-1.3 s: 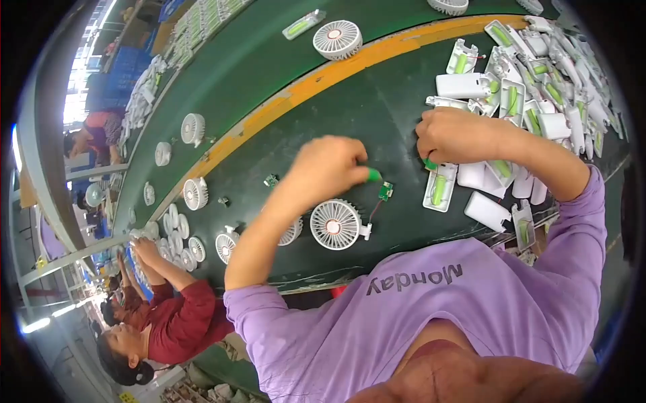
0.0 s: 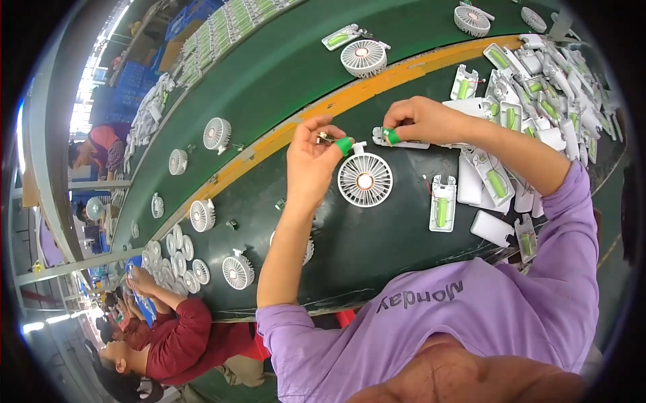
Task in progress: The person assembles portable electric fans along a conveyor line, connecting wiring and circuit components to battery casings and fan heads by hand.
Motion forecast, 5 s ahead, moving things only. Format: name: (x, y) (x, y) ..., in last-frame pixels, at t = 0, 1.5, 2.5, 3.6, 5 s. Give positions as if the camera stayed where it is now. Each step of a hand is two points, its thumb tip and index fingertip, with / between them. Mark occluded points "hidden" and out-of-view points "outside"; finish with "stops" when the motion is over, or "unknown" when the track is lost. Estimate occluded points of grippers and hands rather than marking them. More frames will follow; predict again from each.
white round fan head: (364, 180) (384, 186) (395, 39) stops
white round fan head: (216, 134) (216, 134) (216, 134) (369, 107) (384, 124)
white battery casing: (401, 138) (411, 150) (396, 13) stops
white battery casing: (442, 204) (442, 204) (442, 204) (420, 129) (426, 142)
left hand: (342, 141)/(334, 119) (384, 142)/(387, 133) (288, 109)/(289, 89) (381, 124)/(377, 116) (393, 137)/(399, 133)
right hand: (394, 139)/(392, 138) (410, 131)/(414, 130) (422, 153)/(419, 143) (414, 116)/(399, 105) (418, 123)/(416, 119)

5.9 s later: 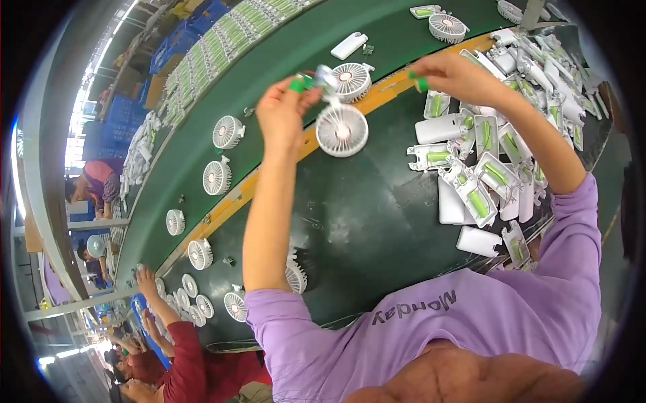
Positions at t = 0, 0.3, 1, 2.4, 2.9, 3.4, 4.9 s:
white round fan head: (341, 130) (320, 103) stops
white round fan head: (227, 132) (227, 132) (254, 146) (275, 146) (276, 148) (287, 139) (356, 162)
white battery casing: (325, 80) (304, 76) stops
white battery casing: (436, 104) (436, 104) (436, 104) (436, 104) (436, 104) (436, 104) (398, 139)
left hand: (297, 81)/(300, 77) (258, 113)/(253, 97) (290, 135)/(285, 120) (327, 145)/(324, 133) (327, 144)/(316, 133) (315, 141)/(308, 135) (362, 140)/(358, 130)
right hand: (427, 79)/(415, 72) (461, 83)/(457, 75) (462, 81)/(453, 72) (377, 109)/(367, 100) (377, 135)/(368, 130) (364, 132)/(361, 130) (391, 131)/(382, 124)

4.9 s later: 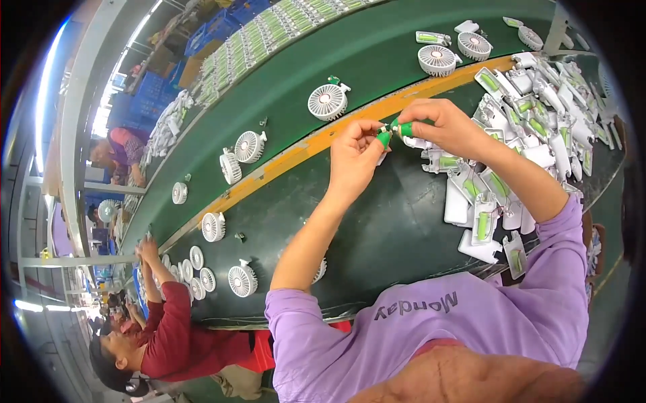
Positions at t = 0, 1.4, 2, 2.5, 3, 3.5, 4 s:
white round fan head: (376, 149) (402, 169) (402, 129) (522, 38) stops
white round fan head: (327, 102) (327, 102) (327, 102) (364, 84) (314, 108) (347, 114) (385, 138)
white battery casing: (416, 140) (442, 152) (430, 87) (468, 34) (511, 20) stops
white battery casing: (489, 83) (489, 83) (489, 83) (489, 83) (488, 82) (469, 88) (434, 123)
left hand: (384, 135)/(381, 126) (405, 153)/(410, 145) (387, 90)/(389, 83) (381, 87)/(370, 71) (352, 109)/(352, 103) (385, 118)/(388, 108) (390, 110)/(389, 101)
right hand: (410, 129)/(402, 124) (434, 143)/(436, 135) (419, 79)/(422, 85) (473, 46)/(466, 41) (509, 98)/(496, 93) (472, 74)/(472, 76) (422, 103)/(417, 104)

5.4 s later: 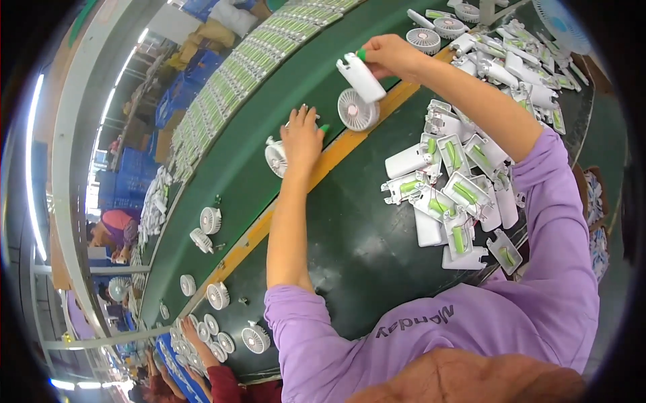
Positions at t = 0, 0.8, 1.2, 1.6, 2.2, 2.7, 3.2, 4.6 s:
white round fan head: (357, 109) (387, 61) stops
white round fan head: hidden (271, 178) (280, 176) (288, 170) (293, 166) (301, 158) (305, 160) (351, 189)
white battery casing: (361, 78) (424, 48) stops
white battery casing: hidden (394, 130) (388, 138) (373, 130) (365, 134) (365, 134) (361, 136) (384, 176)
white battery casing: hidden hidden hidden (386, 132) (397, 120) stops
left hand: (315, 129)/(310, 111) (302, 161)/(297, 154) (308, 170)/(303, 166) (316, 176)/(311, 171) (317, 174)/(313, 170) (322, 171)/(317, 165) (325, 171)/(322, 167) (349, 169)/(347, 158)
right hand: (357, 56)/(357, 60) (418, 134)/(403, 119) (392, 133)/(373, 127) (412, 119)/(398, 111) (432, 93)/(420, 86) (374, 107)/(369, 94) (348, 125)/(344, 119) (376, 155)/(369, 153)

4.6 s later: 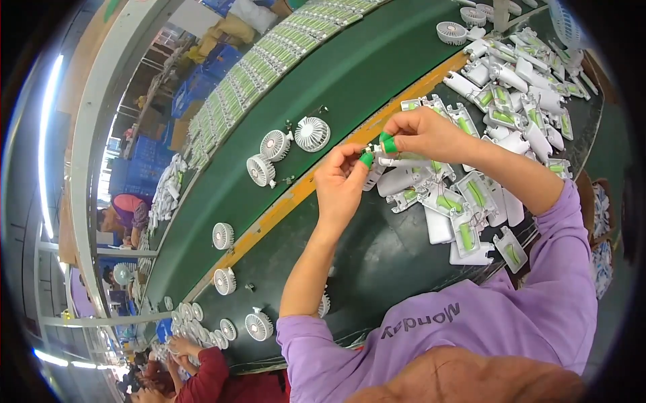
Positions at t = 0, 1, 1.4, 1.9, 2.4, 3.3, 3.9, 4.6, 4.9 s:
white round fan head: (369, 173) (374, 128) (462, 25) stops
white round fan head: (312, 134) (312, 134) (317, 125) (331, 132) (361, 134) (394, 154) (404, 143) (416, 29) (416, 29)
white round fan head: (275, 145) (275, 145) (275, 145) (275, 145) (275, 145) (275, 145) (275, 145) (275, 145) (317, 112)
white round fan head: (260, 169) (260, 169) (260, 169) (260, 169) (260, 169) (260, 169) (260, 169) (260, 169) (306, 136)
white battery casing: (402, 158) (380, 97) (468, 20) stops
white battery casing: (436, 107) (436, 107) (436, 107) (422, 105) (409, 138) (418, 136) (429, 130) (417, 39) (417, 39)
left hand: (367, 158)/(365, 148) (342, 113)/(339, 104) (350, 118)/(345, 112) (352, 124)/(348, 113) (379, 132)/(369, 110) (382, 131)/(388, 124) (386, 124)/(392, 120) (347, 95)/(333, 87) (335, 124)/(337, 121)
right hand: (393, 146)/(387, 144) (362, 73)/(365, 78) (419, 86)/(410, 74) (422, 93)/(418, 93) (400, 113)/(391, 110) (405, 118)/(405, 119) (402, 117)/(412, 118) (434, 102)/(417, 103) (432, 128)/(423, 128)

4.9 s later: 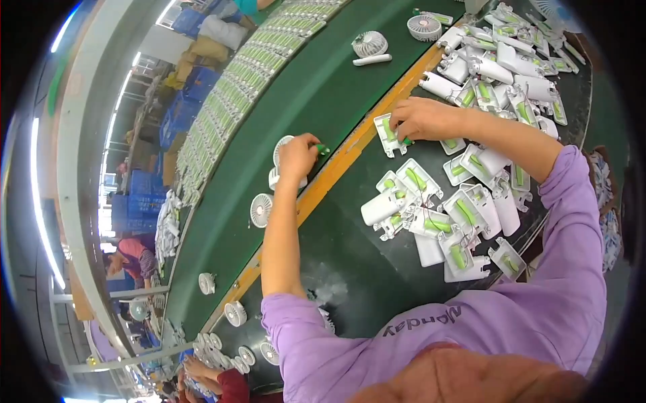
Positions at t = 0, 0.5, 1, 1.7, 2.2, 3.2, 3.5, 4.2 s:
white round fan head: (286, 152) (290, 223) (283, 246) (298, 247) (309, 255) (319, 266) (309, 254) (354, 96)
white round fan head: (280, 179) (299, 220) stops
white battery casing: (390, 134) (385, 133) (387, 127) (365, 158) (373, 175) (387, 178) (383, 177) (382, 70)
left hand: (313, 148)/(315, 144) (321, 175)/(321, 167) (328, 173)/(326, 165) (343, 165)/(344, 155) (351, 166)/(353, 159) (360, 175)/(364, 168) (360, 176)/(363, 169) (311, 151)/(301, 138)
right hand: (412, 138)/(402, 141) (403, 137)/(399, 132) (397, 136)/(393, 131) (372, 154)/(368, 146) (372, 157)/(369, 151) (380, 163)/(380, 155) (375, 163)/(373, 156) (382, 62)/(383, 58)

